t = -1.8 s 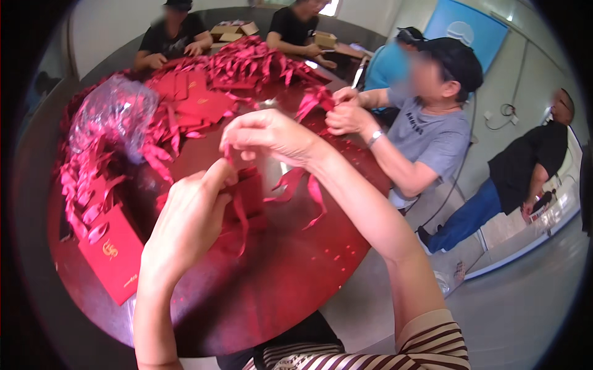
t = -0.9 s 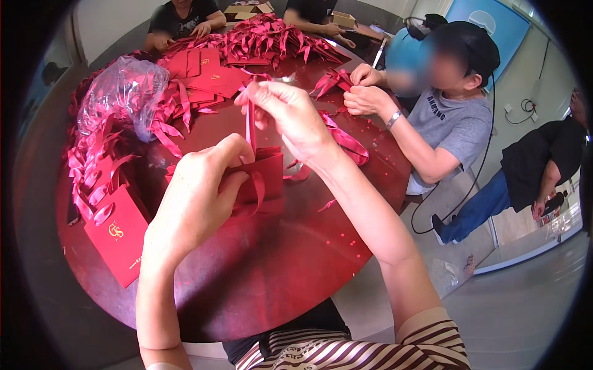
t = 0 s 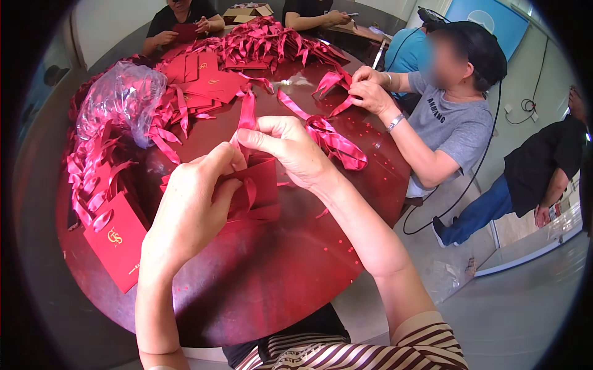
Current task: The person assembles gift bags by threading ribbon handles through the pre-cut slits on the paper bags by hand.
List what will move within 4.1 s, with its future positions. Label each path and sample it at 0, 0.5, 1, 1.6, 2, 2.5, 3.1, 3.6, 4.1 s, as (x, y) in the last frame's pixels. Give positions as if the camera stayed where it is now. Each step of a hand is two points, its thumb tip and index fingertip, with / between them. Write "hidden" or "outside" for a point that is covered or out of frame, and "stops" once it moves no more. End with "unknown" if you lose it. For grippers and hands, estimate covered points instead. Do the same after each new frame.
red paper gift bag with gold logo: (250, 192) (248, 195) (230, 189) (247, 193) (236, 216) (249, 211) (254, 208) (245, 210) (241, 213)
pink satin ribbon: (246, 120) (246, 139) (253, 129) (254, 190) (264, 207) (213, 168) (206, 165) (249, 201) (239, 205)
left hand: (231, 183)/(235, 167) (230, 185)/(231, 168) (170, 161)/(162, 152) (209, 201)/(202, 180) (217, 213)/(213, 191) (218, 218)/(217, 203) (214, 218)/(216, 206) (203, 210)/(199, 195) (201, 186)/(212, 172)
right hand: (240, 137)/(231, 144) (248, 174)/(233, 157) (251, 165)/(241, 147) (283, 126)/(285, 108) (221, 174)/(226, 166) (206, 155)/(205, 153) (195, 152)/(196, 151) (270, 159)/(286, 172) (254, 166)/(251, 168)

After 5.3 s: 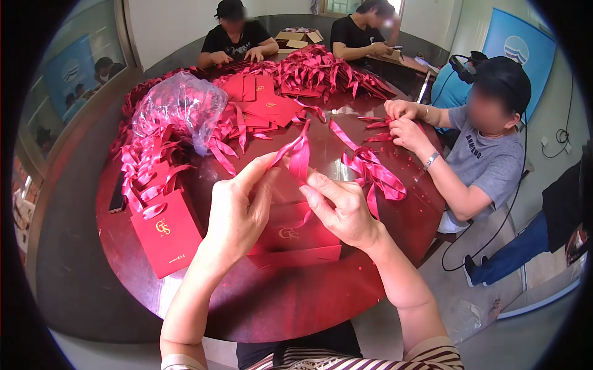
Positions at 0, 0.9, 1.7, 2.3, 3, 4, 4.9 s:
red paper gift bag with gold logo: (292, 235) (297, 262) (309, 269) (304, 265) (303, 256) (295, 254) (301, 283)
pink satin ribbon: (296, 157) (305, 186) (315, 218) (320, 207) (299, 214) (287, 207) (271, 216)
left hand: (271, 174)/(276, 156) (287, 200)/(289, 173) (289, 246)/(288, 216) (279, 243)/(290, 217) (274, 240)/(285, 211) (254, 210)/(257, 207) (274, 213)/(289, 210)
right hand: (306, 191)/(298, 164) (303, 191)/(298, 186) (300, 186)/(299, 190) (305, 175)/(294, 193) (296, 194)/(297, 209) (292, 212)/(289, 195) (286, 232)/(279, 197)

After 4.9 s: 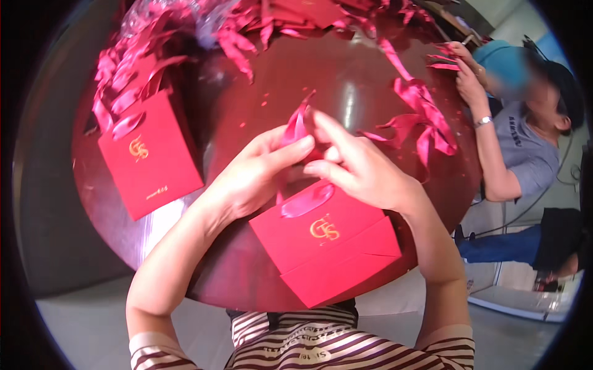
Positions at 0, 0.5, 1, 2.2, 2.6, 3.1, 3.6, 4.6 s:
red paper gift bag with gold logo: (326, 240) (313, 242) (301, 247) (359, 135) (321, 162) (312, 164) (301, 174) (307, 194)
pink satin ribbon: (296, 139) (286, 151) (274, 159) (371, 95) (318, 66) (341, 97) (333, 107) (326, 104)
left hand: (307, 137)/(325, 135) (267, 112)/(285, 120) (263, 112)/(274, 121) (353, 222)/(322, 109) (283, 159)/(290, 138) (271, 130)/(258, 96) (257, 142)/(263, 116) (304, 141)/(310, 123)
right hand: (314, 165)/(311, 114) (305, 176)/(313, 109) (289, 199)/(303, 120) (362, 136)/(405, 58) (361, 107)/(353, 79) (357, 111)/(346, 91) (407, 96)/(407, 87) (336, 134)/(336, 121)

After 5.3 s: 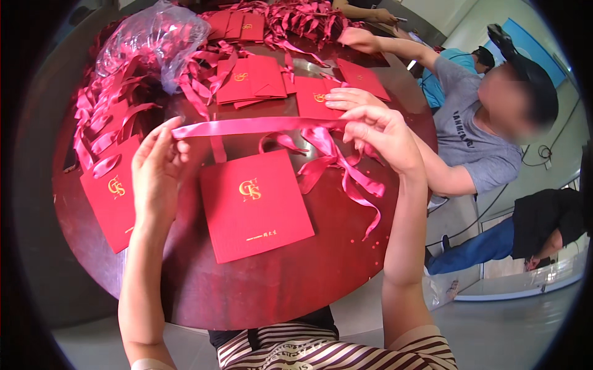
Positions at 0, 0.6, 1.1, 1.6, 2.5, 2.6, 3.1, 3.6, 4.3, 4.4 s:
red paper gift bag with gold logo: (256, 205) (256, 205) (258, 205) (259, 207) (258, 228) (248, 229) (249, 222) (252, 204) (262, 195) (262, 195)
pink satin ribbon: (276, 139) (276, 139) (275, 140) (263, 152) (217, 197) (208, 199) (301, 163) (222, 162) (222, 143) (223, 143)
pink satin ribbon: (264, 125) (254, 164) (348, 149) (278, 149) hidden hidden hidden hidden (255, 169) (256, 169)
left hand: (168, 129)/(180, 119) (250, 176)/(245, 156) (219, 172)/(220, 159) (220, 175)/(225, 157) (216, 242)/(234, 230) (209, 243)/(226, 231) (222, 257)/(243, 246) (205, 204)/(208, 192) (228, 166)/(232, 163) (228, 166)/(233, 163)
right hand: (346, 126)/(338, 121) (264, 186)/(255, 171) (381, 107)/(384, 96) (283, 167)/(280, 147) (310, 224)/(301, 173) (305, 221)/(293, 170) (310, 253)/(278, 202) (307, 240)/(278, 190) (251, 178)/(255, 170) (251, 178)/(254, 171)

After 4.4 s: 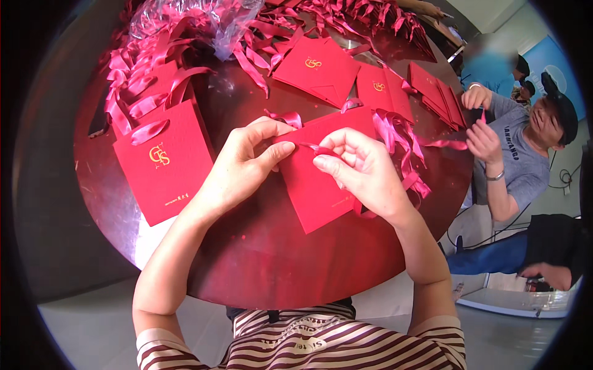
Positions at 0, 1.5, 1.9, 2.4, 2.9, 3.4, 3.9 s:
red paper gift bag with gold logo: (320, 176) (324, 179) (325, 180) (330, 173) (330, 173) (341, 177) (328, 182)
pink satin ribbon: (287, 118) (291, 125) (297, 129) (304, 132) (306, 138) (304, 139) (308, 120)
pink satin ribbon: (324, 151) (348, 169) (344, 178) (411, 191) (410, 189) (410, 188) (336, 184)
left hand: (297, 144)/(298, 140) (299, 154)/(301, 147) (304, 164)/(304, 149) (308, 168)/(307, 153) (310, 174)/(313, 152) (311, 178)/(317, 152) (306, 172)/(317, 144)
right hand: (319, 158)/(322, 151) (329, 157)/(333, 152) (329, 163)/(335, 161) (332, 170)/(341, 172) (332, 170)/(342, 172) (328, 165)/(336, 162) (340, 169)/(352, 135)

